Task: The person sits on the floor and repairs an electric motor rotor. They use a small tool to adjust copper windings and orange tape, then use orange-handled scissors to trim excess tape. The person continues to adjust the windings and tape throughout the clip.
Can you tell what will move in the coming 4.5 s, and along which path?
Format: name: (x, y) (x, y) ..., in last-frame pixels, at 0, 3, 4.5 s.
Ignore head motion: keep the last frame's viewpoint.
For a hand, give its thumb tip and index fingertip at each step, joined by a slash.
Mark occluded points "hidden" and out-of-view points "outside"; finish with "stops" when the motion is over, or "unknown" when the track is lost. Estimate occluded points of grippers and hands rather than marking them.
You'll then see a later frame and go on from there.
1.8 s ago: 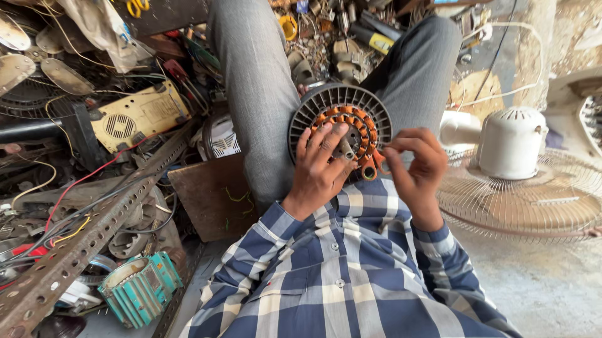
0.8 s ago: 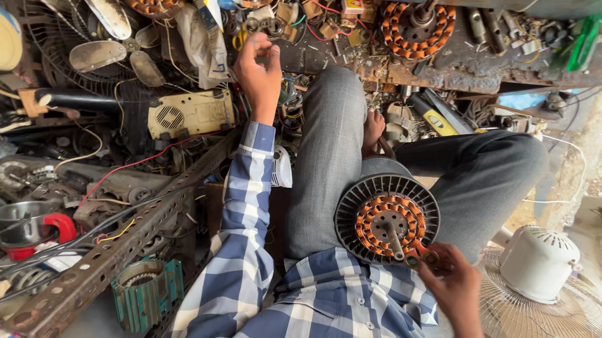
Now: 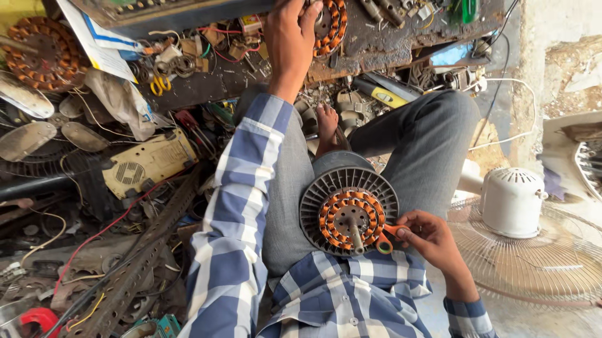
copper-wound motor stator with shaft and bearing: (323, 25) hidden (309, 32)
orange-handled scissors: (388, 237) (386, 234) (359, 125)
left hand: (318, 0)/outside (320, 50)/(314, 56) (335, 87)/(329, 96)
right hand: (400, 230)/(398, 224) (383, 249)/(391, 227) (355, 140)/(351, 117)

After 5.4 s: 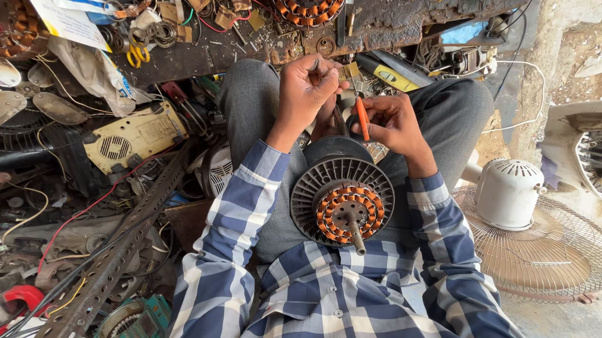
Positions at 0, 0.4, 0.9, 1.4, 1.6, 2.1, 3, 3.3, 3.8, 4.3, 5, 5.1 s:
copper-wound motor stator with shaft: (350, 214) (350, 214) (350, 214) (350, 214) (350, 214) (350, 214) (355, 215) (346, 209) (349, 200) (352, 196) (343, 197) (345, 196)
orange-handled scissors: (361, 113) (363, 98) (365, 61) (388, 34) (380, 7) (369, 5) hidden hidden hidden hidden hidden hidden
left hand: (336, 71)/(326, 81) (338, 58)/(326, 69) (348, 21)/(337, 32) (243, 4)/(239, 9) (215, 24)/(200, 22) (214, 132)/(198, 121) (376, 253)/(374, 239) (373, 243)/(366, 231) (348, 235)/(335, 211) (358, 241)/(352, 229) (360, 223)/(363, 217) (360, 222)/(358, 217)
right hand: (357, 128)/(353, 112) (358, 114)/(357, 103) (363, 79)/(359, 70) (386, 42)/(395, 35) (381, 18)/(398, 9) (373, 29)/(364, 12) (364, 46)/(362, 42) unknown

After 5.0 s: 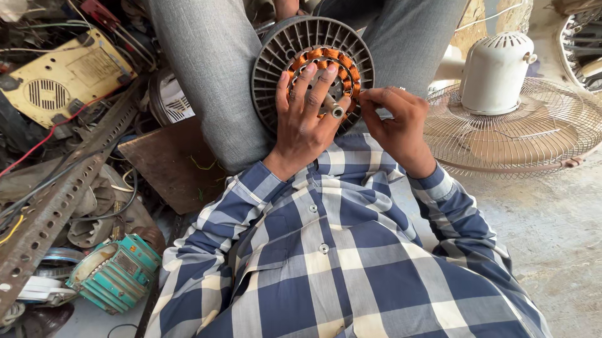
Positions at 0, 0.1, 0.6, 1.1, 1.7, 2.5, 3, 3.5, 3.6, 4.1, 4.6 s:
left hand: (344, 105)/(347, 97) (344, 104)/(341, 100) (342, 104)/(333, 107) (346, 104)/(336, 107) (341, 102)/(332, 110) (340, 102)/(335, 106) (343, 103)/(337, 108) (342, 103)/(335, 110) (341, 102)/(334, 107) (336, 103)/(328, 105) (345, 104)/(335, 95)
right hand: (365, 100)/(364, 95) (363, 102)/(363, 98) (361, 104)/(360, 99) (358, 102)/(355, 95) (358, 93)/(361, 94) (358, 96)/(360, 94) (361, 89)/(364, 91) (358, 91)/(365, 93) (357, 90)/(363, 92) (361, 90)/(363, 91) (373, 110)/(376, 108)

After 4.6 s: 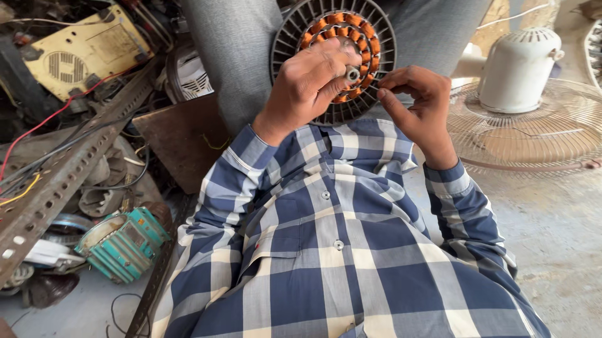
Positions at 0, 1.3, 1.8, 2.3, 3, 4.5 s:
copper-wound motor stator with shaft: (340, 56) (331, 59) (334, 62) (334, 69) (337, 70) (325, 70)
left hand: (353, 81)/(344, 72) (336, 96)/(327, 88) (344, 111)/(341, 108) (338, 71)/(340, 67) (290, 43)/(331, 39) (286, 43)/(324, 38)
right hand: (381, 92)/(385, 89) (368, 83)/(373, 78) (361, 105)/(366, 103) (422, 81)/(428, 75) (352, 135)/(363, 123) (381, 89)/(383, 95)

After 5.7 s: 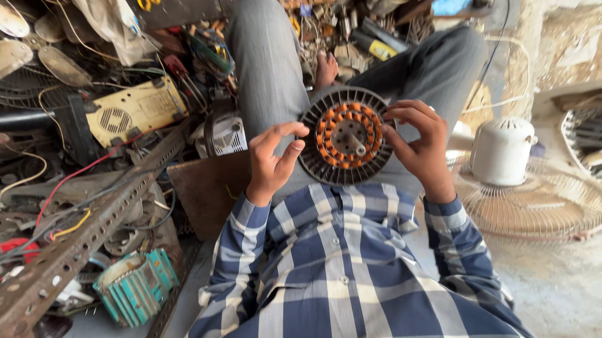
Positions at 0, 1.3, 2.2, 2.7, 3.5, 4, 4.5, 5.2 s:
left hand: (306, 135)/(304, 123) outside outside unknown
right hand: (383, 125)/(388, 114) outside outside outside outside outside outside outside

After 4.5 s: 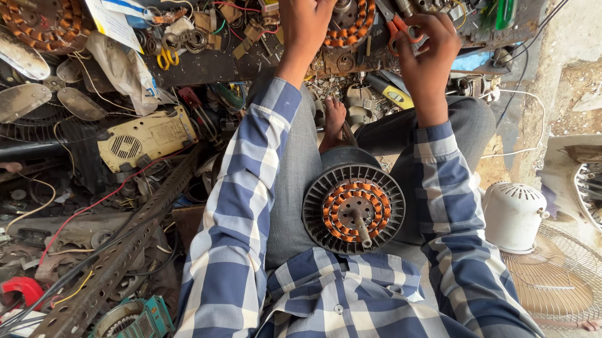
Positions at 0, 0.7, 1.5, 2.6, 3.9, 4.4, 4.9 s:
copper-wound motor stator with shaft: (356, 211) (356, 211) (372, 114) (333, 23) (333, 23) hidden hidden
copper-wound motor stator with shaft and bearing: (346, 17) (334, 80) (289, 203) (334, 197) (343, 198) (349, 195) (349, 189)
left hand: outside/(322, 0) (314, 50)/(306, 32) (291, 200)/(285, 193) (353, 228)/(350, 206) (343, 217)/(341, 191) (364, 219)/(356, 190) (354, 214)/(349, 188)
right hand: (401, 33)/(408, 25) (423, 95)/(418, 92) (385, 94)/(389, 91) (361, 24)/(365, 18) (419, 56)/(421, 52) unknown

